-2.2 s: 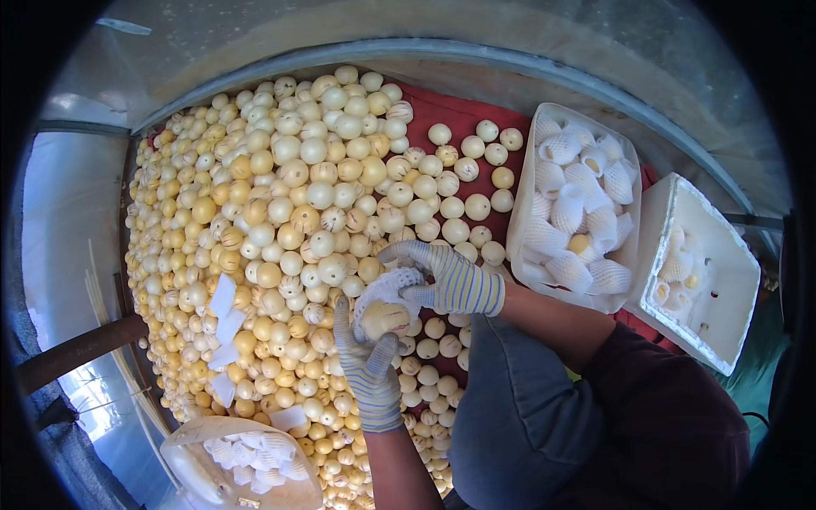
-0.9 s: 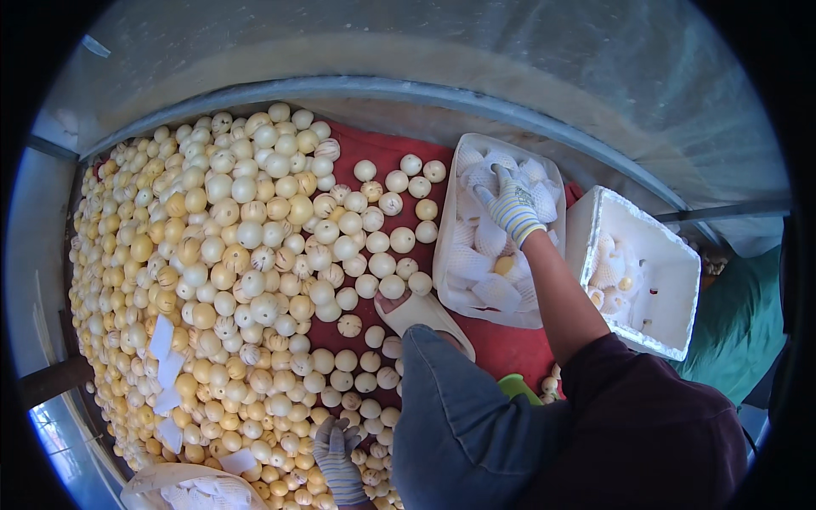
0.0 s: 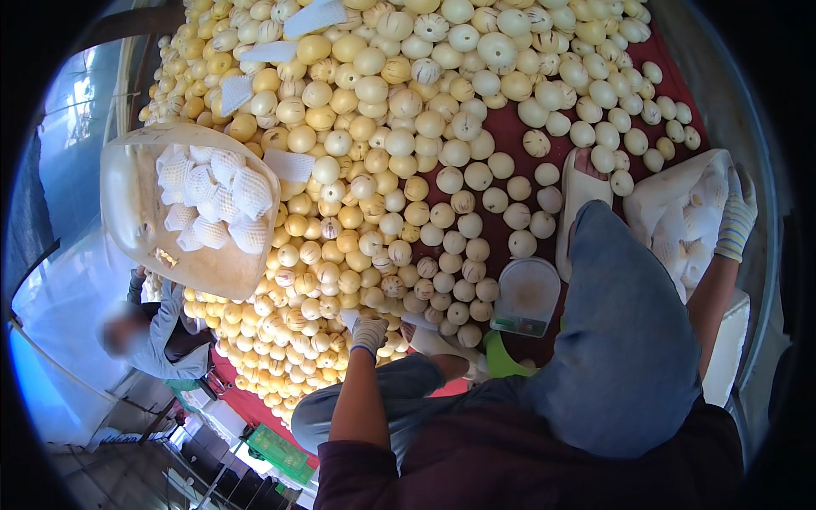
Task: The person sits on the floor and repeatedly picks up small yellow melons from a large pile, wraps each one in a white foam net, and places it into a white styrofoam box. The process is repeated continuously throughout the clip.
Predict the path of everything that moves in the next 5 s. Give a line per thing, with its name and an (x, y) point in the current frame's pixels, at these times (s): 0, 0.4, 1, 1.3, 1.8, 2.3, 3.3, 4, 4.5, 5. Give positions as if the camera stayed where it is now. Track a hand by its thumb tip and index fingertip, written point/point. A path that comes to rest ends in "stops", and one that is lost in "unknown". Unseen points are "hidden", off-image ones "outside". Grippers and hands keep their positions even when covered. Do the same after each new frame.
white foam net sleeve: hidden hidden (451, 195) (531, 126) (541, 133) (525, 168) (547, 197) (501, 144) (436, 334) (317, 485)
yellow melon: hidden hidden hidden hidden hidden hidden hidden (620, 74) (476, 338) (321, 482)
left hand: (386, 319)/(384, 322) (411, 317)/(404, 323) (424, 204)/(418, 193) (524, 140)/(510, 130) (524, 154)/(517, 105) (513, 172)/(507, 143) (524, 189)/(525, 174) (482, 160)/(462, 125) (453, 399)/(410, 224) outside/(263, 426)
right hand: (730, 171)/(736, 166) (711, 160)/(715, 148) (559, 173)/(547, 140) (559, 141)/(550, 116) (567, 146)/(554, 129) (553, 167)/(544, 150) (607, 79)/(607, 66) (628, 91)/(607, 57) (523, 346)/(428, 325) outside/(300, 440)

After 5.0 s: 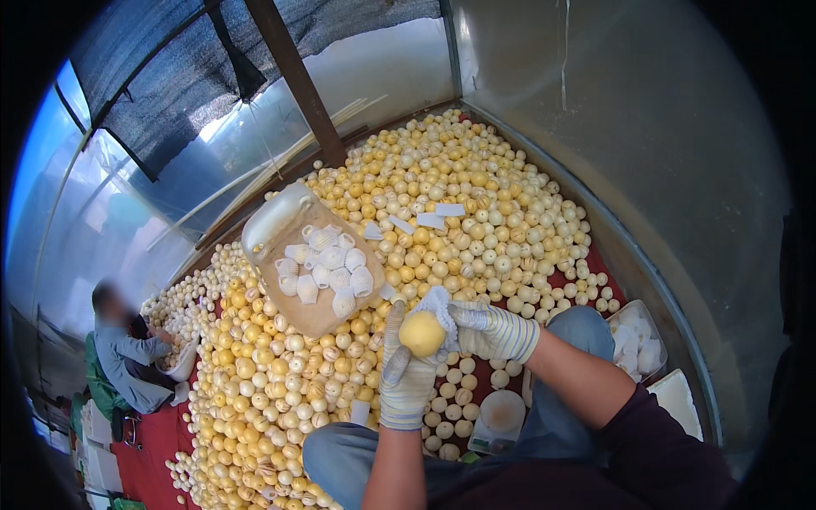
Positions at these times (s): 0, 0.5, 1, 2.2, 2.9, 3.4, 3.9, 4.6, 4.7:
white foam net sleeve: (436, 310) (401, 349) (526, 253) hidden hidden hidden hidden hidden hidden
yellow melon: (422, 333) (396, 353) (526, 253) hidden hidden hidden hidden hidden hidden
white foam net sleeve: (360, 413) (360, 413) (360, 413) (360, 413) (350, 419) (348, 383) (402, 380) (413, 393) (412, 395)
left hand: (402, 349)/(401, 302) (410, 354)/(381, 332) (355, 375)/(356, 359) (341, 490)/(340, 486) (361, 427)/(354, 422) (351, 399)/(341, 377) (388, 377)/(381, 370) (419, 412)/(399, 374) (422, 413)/(402, 374)
right hand: (455, 307)/(424, 308) (422, 365)/(395, 336) (535, 259)/(530, 234) (644, 289)/(646, 281) (676, 229)/(676, 220) (374, 390)/(337, 361) (417, 384)/(403, 367) (426, 376)/(420, 379) (427, 377)/(422, 379)

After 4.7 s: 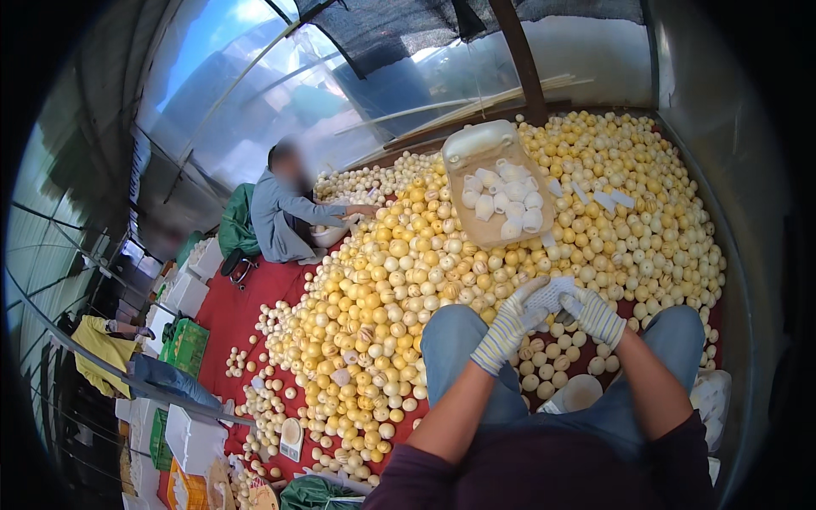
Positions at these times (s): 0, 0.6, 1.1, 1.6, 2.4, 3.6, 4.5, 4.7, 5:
white foam net sleeve: (548, 296) (551, 308) (550, 323) (553, 318) (520, 269) (545, 273) (498, 215) (528, 223) (531, 231)
golden yellow melon: hidden hidden hidden hidden hidden hidden (554, 245) (531, 237) (525, 244)
left hand: (549, 311)/(547, 280) (551, 319)/(554, 290) (542, 341)/(552, 318) (553, 331)/(560, 329) (540, 299)/(545, 288) (559, 297)/(564, 289) (502, 240)/(501, 228) (520, 238)/(523, 228) (521, 240)/(523, 229)
right hand: (562, 296)/(555, 301) (573, 309)/(567, 289) (551, 330)/(553, 320) (562, 362)/(566, 351) (550, 366)/(551, 356) (552, 354)/(558, 348) (551, 253)/(558, 241) (529, 251)/(539, 223) (521, 261)/(534, 232)

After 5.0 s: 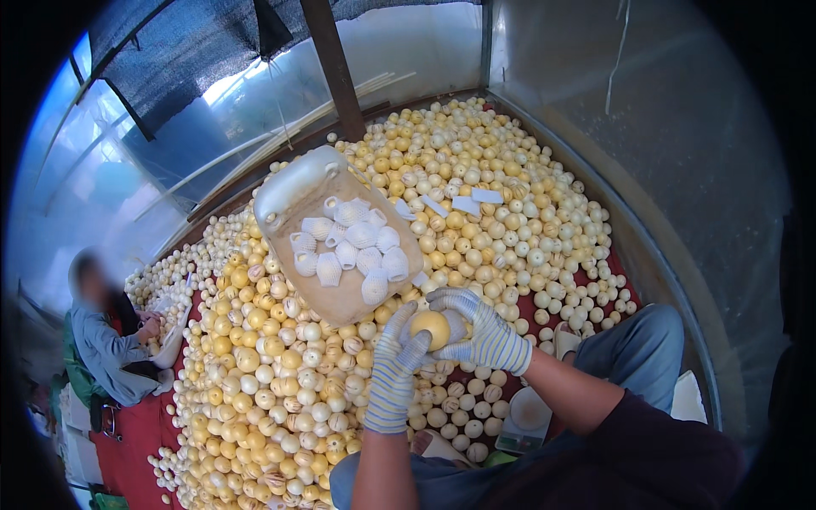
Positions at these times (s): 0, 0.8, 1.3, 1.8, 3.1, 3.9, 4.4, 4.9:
white foam net sleeve: (450, 328) (471, 318) (456, 309) (458, 341) (452, 343) (471, 372) (357, 265) (319, 225)
golden yellow melon: (428, 330) (453, 335) (445, 318) (453, 340) (452, 343) (471, 372) (357, 265) (319, 225)
left hand: (427, 332)/(411, 305) (435, 347)/(431, 301) (452, 328)/(411, 295) (458, 342)/(432, 324) (455, 355)/(440, 335) (456, 356)/(450, 335) (428, 331)/(422, 314) (390, 320)/(386, 309)
right hand: (433, 355)/(432, 308) (482, 320)/(438, 307) (458, 325)/(458, 297) (445, 369)/(441, 320) (468, 346)/(450, 327) (461, 366)/(458, 363) (431, 298)/(421, 297) (509, 353)/(508, 355)

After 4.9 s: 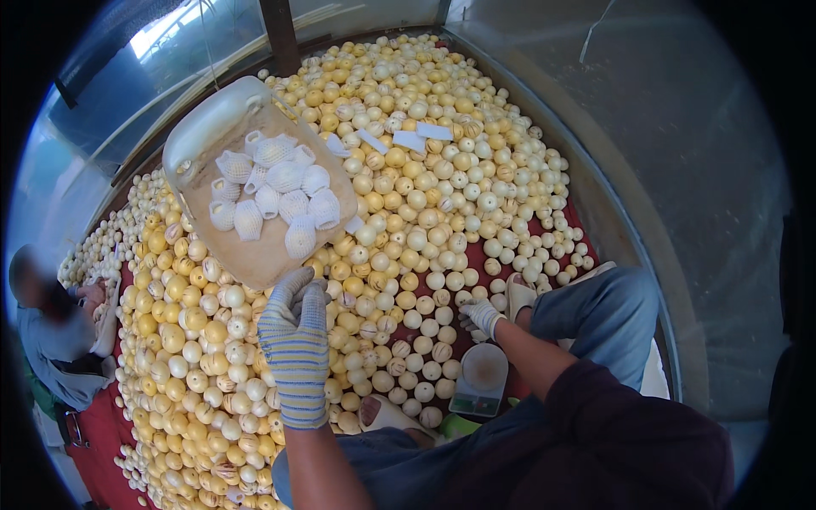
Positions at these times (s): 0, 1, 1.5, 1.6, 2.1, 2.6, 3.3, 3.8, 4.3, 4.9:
white foam net sleeve: (409, 142) (400, 158) (381, 273) (378, 276) (385, 274) (420, 288) (424, 270) (398, 267) (406, 297) (418, 294)
golden yellow melon: hidden hidden hidden hidden hidden hidden (493, 165) (406, 247) (408, 262) (424, 273)
left hand: (313, 286)/(309, 270) (371, 281)/(359, 260) (371, 283)/(343, 249) (366, 286)/(343, 249) (387, 299)/(358, 251) (404, 303)/(402, 282) (405, 288)/(400, 270) (383, 263)/(375, 241) (389, 287)/(376, 261) (411, 291)/(394, 255)
right hand: (457, 307)/(456, 309) (412, 178)/(410, 168) (394, 282)/(383, 250) (390, 294)/(380, 266) (406, 262)/(389, 250) (472, 190)/(481, 184) (503, 159)/(491, 161) (429, 249)/(404, 227) (439, 258)/(402, 242) (454, 280)/(413, 243)

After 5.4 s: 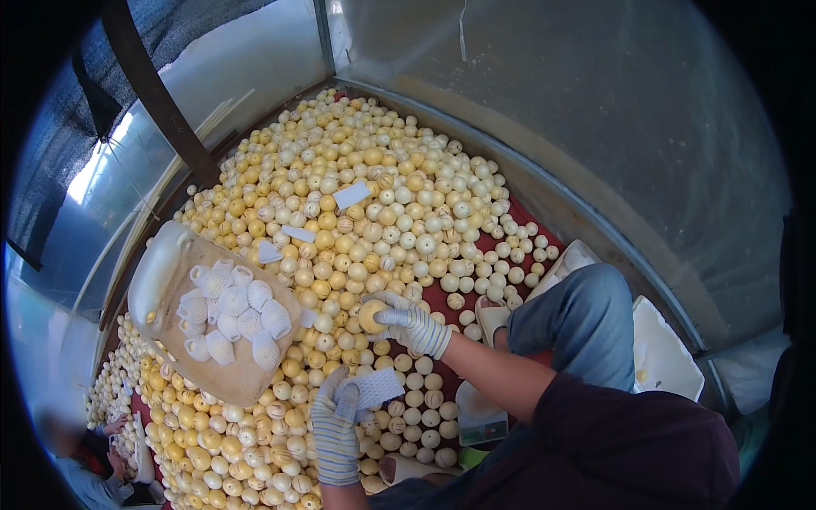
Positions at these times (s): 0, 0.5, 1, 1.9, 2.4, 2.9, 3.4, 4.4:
white foam net sleeve: (374, 388) (393, 390) (394, 390) (358, 373) (321, 476) outside outside outside
golden yellow melon: (374, 316) (412, 212) (410, 227) (405, 261) (339, 390) outside outside hidden
pale yellow melon: hidden hidden hidden (389, 240) (311, 373) outside outside hidden
left hand: (354, 385)/(347, 371) (379, 395)/(374, 379) (381, 401)/(375, 382) (355, 383)/(343, 368) (295, 383)/(311, 354) outside outside outside
right hand: (379, 314)/(366, 303) (418, 220)/(417, 204) (417, 211)/(413, 207) (393, 241)/(389, 239) (324, 402)/(304, 357) (312, 348)/(298, 329) (314, 284)/(308, 287) (441, 261)/(423, 254)

